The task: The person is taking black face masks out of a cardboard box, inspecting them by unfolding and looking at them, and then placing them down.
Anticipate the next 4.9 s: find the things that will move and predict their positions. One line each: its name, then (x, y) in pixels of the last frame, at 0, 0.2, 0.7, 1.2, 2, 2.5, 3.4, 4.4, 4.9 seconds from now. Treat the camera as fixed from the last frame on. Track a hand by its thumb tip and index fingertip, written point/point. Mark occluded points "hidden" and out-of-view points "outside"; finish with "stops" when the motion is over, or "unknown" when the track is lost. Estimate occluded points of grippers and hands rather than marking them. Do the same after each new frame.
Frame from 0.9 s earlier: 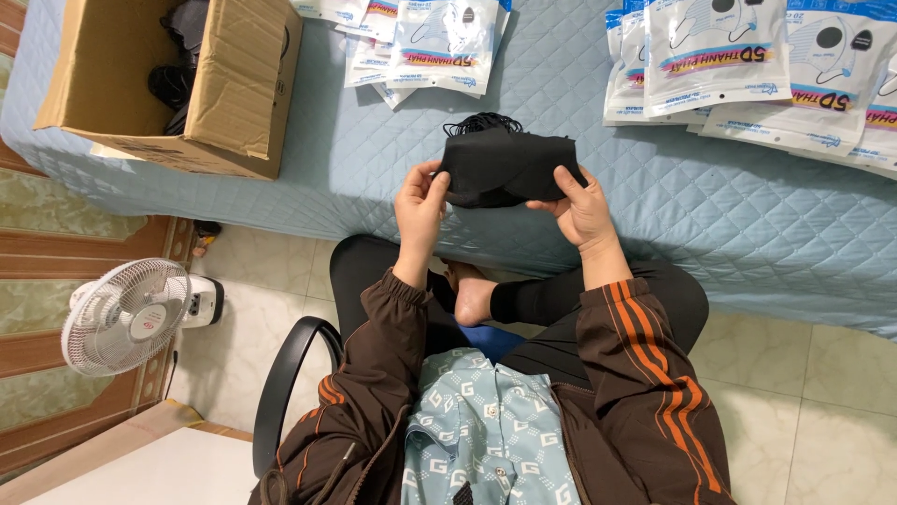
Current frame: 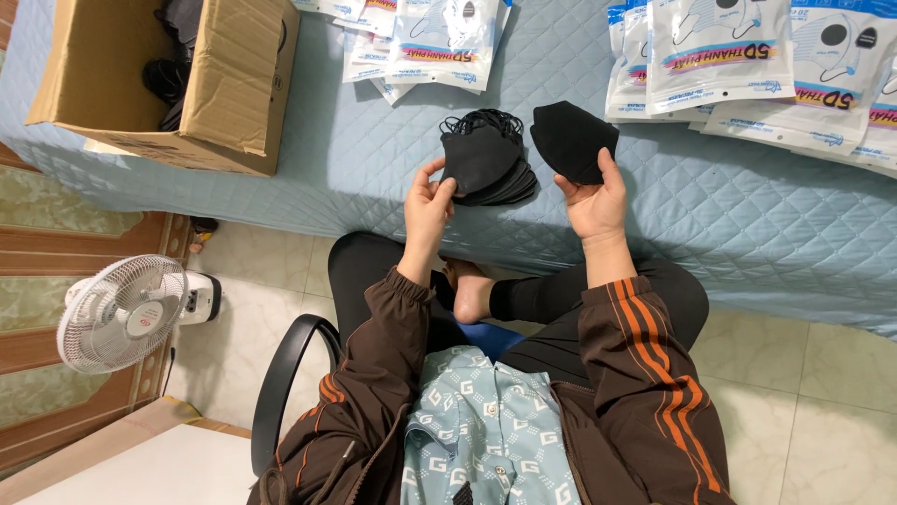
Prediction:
black face mask: (572, 140) (567, 144) (539, 161) (505, 185) (457, 150) (450, 141) (474, 170) hidden hidden
black face mask: hidden hidden hidden hidden (541, 158) (564, 146) (525, 169) (495, 170) (492, 171)
left hand: (450, 180)/(444, 161) (454, 185)/(449, 163) (444, 173)/(434, 158) (473, 185)/(474, 168) (422, 171)/(422, 157) (417, 172)/(402, 146) (454, 173)/(448, 159) (461, 170)/(449, 139) (482, 169)/(457, 162)
right hand: (604, 148)/(587, 143) (603, 149)/(581, 145) (578, 157)/(561, 154) (537, 181)/(526, 180) (572, 158)/(564, 147) (589, 153)/(589, 135) (554, 172)/(549, 149) (559, 162)/(560, 136) (523, 179)/(529, 150)

